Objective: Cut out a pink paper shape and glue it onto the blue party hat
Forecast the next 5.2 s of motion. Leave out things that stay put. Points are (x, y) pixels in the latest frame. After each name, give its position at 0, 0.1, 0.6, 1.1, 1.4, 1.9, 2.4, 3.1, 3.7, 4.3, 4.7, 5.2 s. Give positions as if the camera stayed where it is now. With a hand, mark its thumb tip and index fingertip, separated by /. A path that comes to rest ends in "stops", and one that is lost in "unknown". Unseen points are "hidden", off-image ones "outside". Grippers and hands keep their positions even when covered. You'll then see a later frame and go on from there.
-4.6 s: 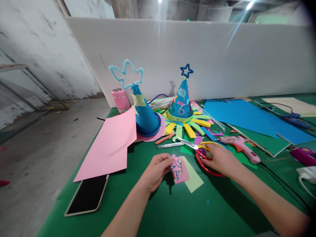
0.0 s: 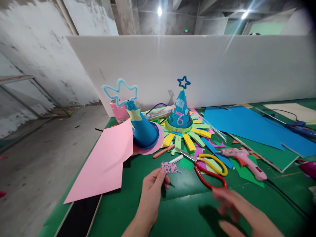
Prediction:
pink paper cutout with blue lettering: (169, 168) (172, 170) (171, 177) (161, 168) (162, 171) (163, 172) (163, 172) (164, 174) (83, 193) (123, 204) (140, 204) (148, 215)
blue party hat with pink brim: (143, 130) (143, 130) (143, 130) (143, 130) (143, 130) (140, 128) (146, 124) (160, 97) (146, 159) (151, 179) (150, 173) (155, 170)
left hand: (166, 169)/(170, 183) (168, 171)/(173, 184) (166, 175)/(166, 183) (156, 169)/(157, 175) (157, 172)/(158, 178) (158, 172)/(158, 178) (159, 173)/(159, 178) (159, 174)/(160, 178) (74, 191)/(71, 190) (118, 204)/(118, 206) (133, 200)/(136, 199) (142, 210)/(144, 218)

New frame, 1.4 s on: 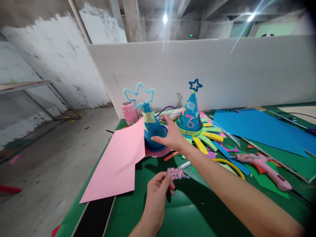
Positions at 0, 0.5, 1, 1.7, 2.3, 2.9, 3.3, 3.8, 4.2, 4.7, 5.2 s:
pink paper cutout with blue lettering: (176, 174) (177, 175) (177, 175) (179, 176) (105, 191) (141, 206) (158, 207) (167, 219) (166, 209) (164, 202) (162, 205)
blue party hat with pink brim: (154, 131) (152, 130) (158, 125) (176, 98) (165, 161) (170, 181) (167, 175) (170, 172) (170, 171) (169, 166) (167, 169)
left hand: (172, 174)/(172, 181) (172, 175)/(173, 180) (173, 175)/(173, 181) (174, 176)/(175, 181) (97, 189)/(95, 189) (137, 206)/(137, 207) (151, 202)/(153, 201) (161, 213)/(163, 222) (159, 202)/(160, 204) (156, 199)/(159, 203) (153, 201)/(155, 208)
right hand: (153, 139)/(163, 114) (146, 141)/(158, 113) (154, 131)/(163, 109) (180, 105)/(185, 84) (175, 173)/(158, 137) (183, 194)/(162, 151) (179, 192)/(171, 147) (171, 195)/(180, 151) (175, 196)/(177, 149) (178, 187)/(175, 145) (174, 191)/(174, 146)

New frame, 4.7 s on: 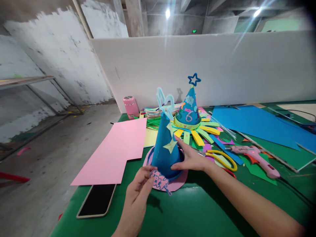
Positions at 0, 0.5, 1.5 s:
left hand: (153, 177)/(156, 182) (151, 179)/(152, 184) (161, 184)/(160, 186)
right hand: (173, 170)/(173, 135) (170, 173)/(171, 136) (232, 148)/(231, 144)

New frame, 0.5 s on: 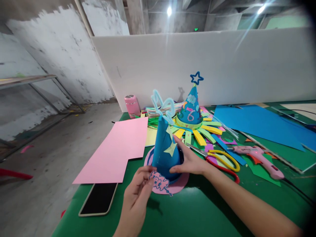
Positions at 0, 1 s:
pink paper cutout with blue lettering: (160, 182) (167, 178)
left hand: (153, 179)/(154, 184) (163, 184)/(163, 186)
right hand: (172, 173)/(173, 135) (235, 148)/(234, 144)

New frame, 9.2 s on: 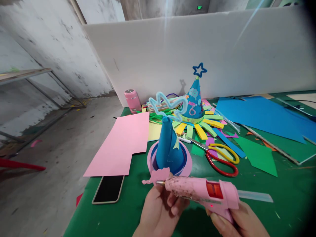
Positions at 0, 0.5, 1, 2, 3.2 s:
pink paper cutout with blue lettering: (159, 176) (157, 179) (157, 181) (187, 196) (193, 209)
pink hot glue gun: hidden hidden hidden (214, 168) (206, 169)
left hand: (167, 176)/(169, 190) (168, 181)/(167, 189) (167, 185)/(166, 191) (195, 193)/(200, 215) (183, 194)/(188, 197)

